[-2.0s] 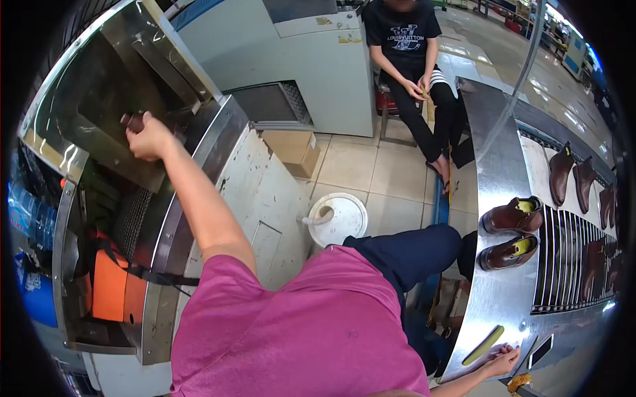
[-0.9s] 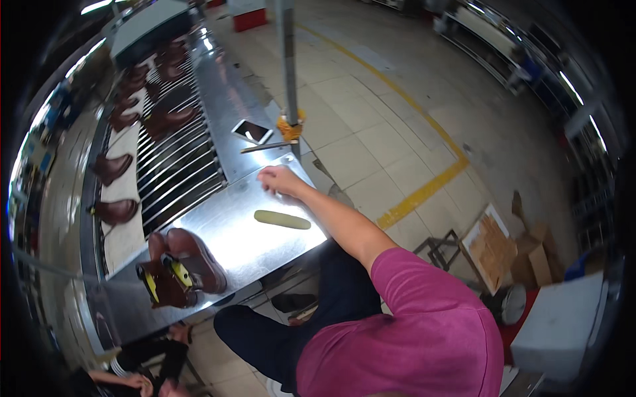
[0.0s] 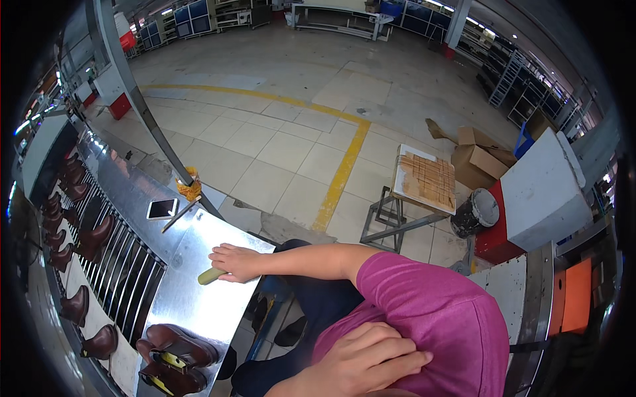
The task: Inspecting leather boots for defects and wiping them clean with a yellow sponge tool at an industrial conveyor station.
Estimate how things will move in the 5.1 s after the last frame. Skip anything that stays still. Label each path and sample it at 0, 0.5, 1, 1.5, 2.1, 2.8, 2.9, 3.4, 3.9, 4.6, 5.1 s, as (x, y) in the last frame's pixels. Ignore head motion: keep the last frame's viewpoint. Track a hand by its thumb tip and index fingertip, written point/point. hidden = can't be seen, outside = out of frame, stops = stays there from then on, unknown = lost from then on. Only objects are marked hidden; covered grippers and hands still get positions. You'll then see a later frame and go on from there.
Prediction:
brown leather ankle boot: (182, 346) (182, 346) (182, 346) (182, 346) (182, 343) (197, 313) (199, 314) (207, 335) (220, 329) (229, 340) (241, 371)
left hand: (414, 376)/(426, 362) (369, 362)/(391, 334) (226, 359)/(221, 352) (190, 381)/(171, 393) (175, 371)/(162, 366) (180, 321)/(168, 320) (189, 326)/(170, 326) (215, 341)/(193, 331) (232, 342)/(208, 330) (240, 353)/(216, 349) (253, 375)/(226, 380)
right hand: (222, 280)/(216, 266) (222, 281)/(216, 267) (221, 281)/(217, 268) (223, 280)/(218, 265) (221, 280)/(215, 265) (219, 282)/(215, 268) (220, 283)/(215, 268) (216, 291)/(213, 279) (223, 276)/(214, 263) (225, 273)/(216, 260) (228, 270)/(219, 258)

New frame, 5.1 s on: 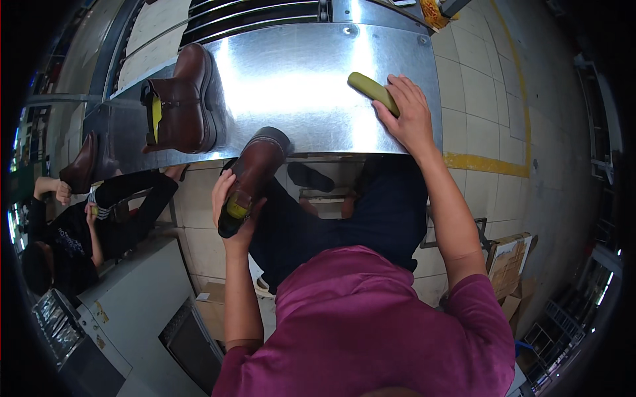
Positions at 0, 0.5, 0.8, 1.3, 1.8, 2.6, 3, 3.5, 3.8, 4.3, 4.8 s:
yellow-green sponge stick: (376, 93) (356, 66) (272, 71) (255, 94) (203, 92) (247, 90) (217, 108) (247, 93) (232, 99) (283, 89) (277, 91)
brown leather ankle boot: (252, 179) (259, 185) (264, 186) (265, 188) (270, 192) (265, 189) (268, 191) (263, 188) (265, 189) (256, 172) (255, 172)
left hand: (258, 198)/(232, 176) (274, 199)/(239, 170) (267, 195)/(244, 170) (256, 190)/(246, 171) (257, 194)/(249, 177) (257, 192)/(246, 173) (257, 192)/(248, 174) (275, 197)/(242, 170) (264, 194)/(245, 173) (276, 191)/(242, 162) (270, 189)/(241, 169)
right hand: (378, 103)/(386, 86) (353, 62)/(346, 49) (300, 46)/(282, 36) (285, 57)/(276, 65) (236, 96)/(241, 92) (273, 65)/(257, 86) (231, 135)/(239, 131) (257, 62)/(251, 74) (258, 76)/(262, 86) (290, 49)/(287, 71) (278, 61)/(282, 72)

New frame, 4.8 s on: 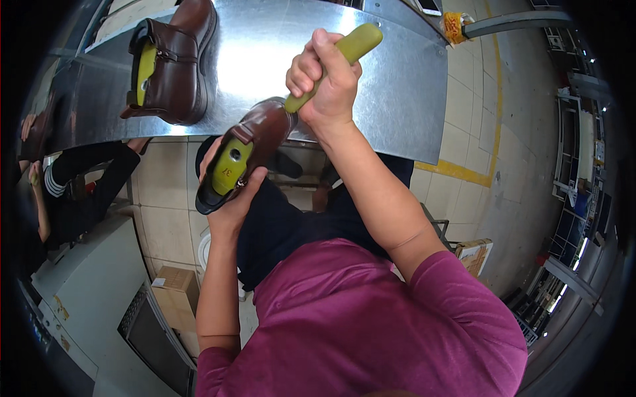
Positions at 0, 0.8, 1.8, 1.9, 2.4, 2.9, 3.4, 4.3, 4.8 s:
yellow-green sponge stick: (333, 67) (407, 48) (345, 15) (346, 16) (357, 50) (407, 57) (382, 71) (381, 58) (378, 59)
brown leather ankle boot: (246, 152) (261, 107) (281, 91) (281, 90) (281, 92) (278, 92) (279, 90) outside outside
left hand: (260, 174)/(228, 147) (236, 85)/(244, 87) (259, 85)/(270, 85) (257, 85)/(270, 86) (255, 83)/(271, 89) (250, 75)/(267, 85) (255, 77)/(269, 81) outside outside
right hand: (322, 33)/(316, 47) (384, 35)/(383, 40) outside/(318, 8) outside/(319, 9) (332, 24)/(320, 42) (395, 33)/(386, 40) (379, 66)/(388, 68) (382, 55)/(382, 45) (380, 56)/(379, 45)

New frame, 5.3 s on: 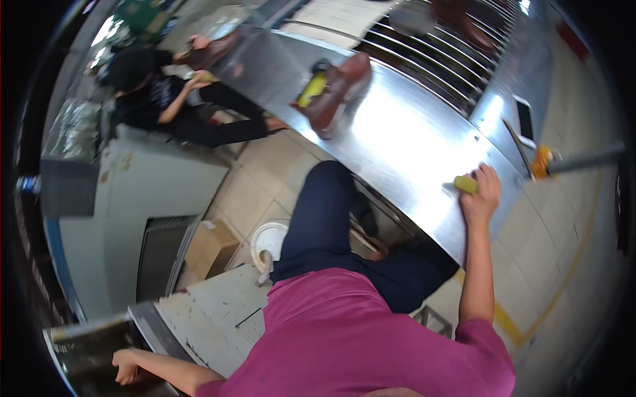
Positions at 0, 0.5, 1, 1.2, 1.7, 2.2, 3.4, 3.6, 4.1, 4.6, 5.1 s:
yellow-green sponge stick: (469, 186) (467, 185) (462, 178) (463, 179) (466, 180) (470, 179) (475, 183) (473, 180) (414, 139) (388, 122) (382, 115)
brown leather ankle boot: (333, 92) (333, 92) (348, 99) (344, 115) (352, 124) (329, 173) (326, 170) (332, 179) (336, 189) (340, 197) (337, 191)
left hand: (106, 372)/(114, 386) (271, 88)/(290, 82) (319, 65)/(342, 73) (317, 87)/(338, 87) (343, 126)/(336, 96) (322, 193)/(312, 161) (316, 192)/(315, 155) (323, 198)/(319, 161) (328, 200)/(323, 164) (323, 188)/(328, 168) (326, 190)/(328, 164)
right hand: (463, 175)/(470, 170) (469, 179)/(473, 175) (466, 177)/(471, 171) (468, 177)/(472, 172) (471, 176)/(475, 173) (473, 174)/(477, 170) (477, 176)/(480, 171) (474, 175)/(479, 169) (404, 117)/(398, 116) (375, 112)/(371, 117) (362, 112)/(361, 117)

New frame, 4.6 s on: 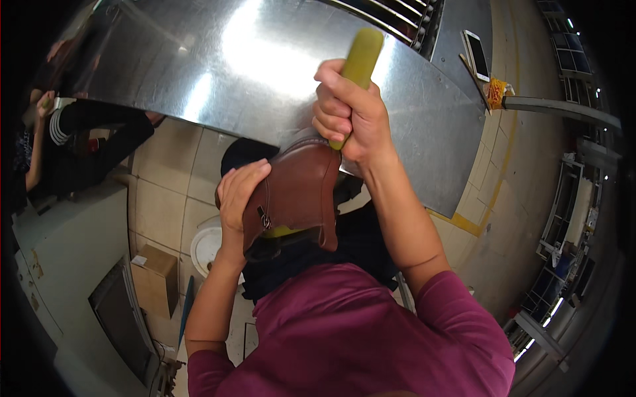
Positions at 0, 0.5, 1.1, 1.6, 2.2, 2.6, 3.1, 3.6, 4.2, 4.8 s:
yellow-green sponge stick: (355, 84) (339, 73) (433, 116) (428, 117) (423, 118) (422, 116) (423, 115) (426, 120) (425, 117) (419, 113)
brown leather ankle boot: (295, 198) (286, 188) (260, 142) (320, 101) (316, 100) (323, 95) (342, 133) (345, 138) (350, 128) (303, 57)
left hand: (268, 195)/(266, 168) (271, 196)/(263, 163) (260, 140)/(250, 118) (312, 78)/(315, 75) (305, 82)/(309, 80) (343, 74)/(325, 62) (331, 165)/(363, 140) (335, 178)/(362, 147) (340, 173)/(372, 136) (340, 58)/(303, 35)
right hand: (331, 71)/(321, 79) (306, 76)/(302, 82) (424, 116)/(431, 112) unknown

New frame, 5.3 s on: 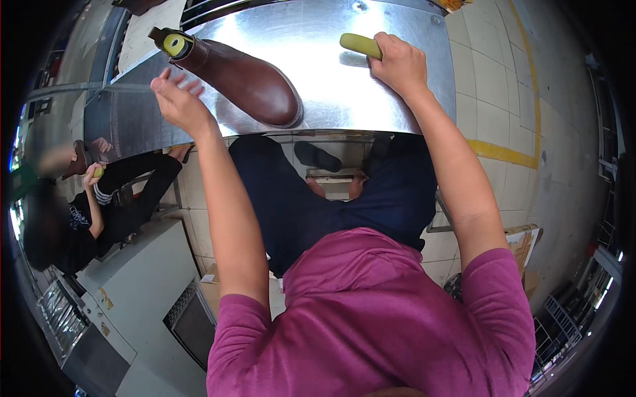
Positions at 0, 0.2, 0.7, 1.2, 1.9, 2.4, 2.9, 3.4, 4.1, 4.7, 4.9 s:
yellow-green sponge stick: (365, 47) (355, 46) (362, 48) (365, 51) (334, 19) (334, 2) (333, 5) (328, 7) (330, 9) (342, 4) (345, 2)
brown leather ankle boot: (237, 79) (226, 82) (244, 59) (252, 72) (257, 99) (186, 297) outside outside outside stops
left hand: (162, 73)/(171, 67) (149, 69)/(174, 44) (173, 32)/(188, 34) (175, 62)/(185, 55) (254, 136)/(229, 111) (187, 310)/(174, 305) outside outside outside outside outside
right hand: (372, 52)/(377, 48) (369, 53)/(373, 48) (371, 52)/(376, 47) (373, 56)/(379, 51) (338, 28)/(339, 19) (330, 11)/(334, 3) (329, 12)/(333, 3) (328, 14)/(330, 5) (329, 15)/(332, 7) (339, 9)/outside (339, 7)/outside

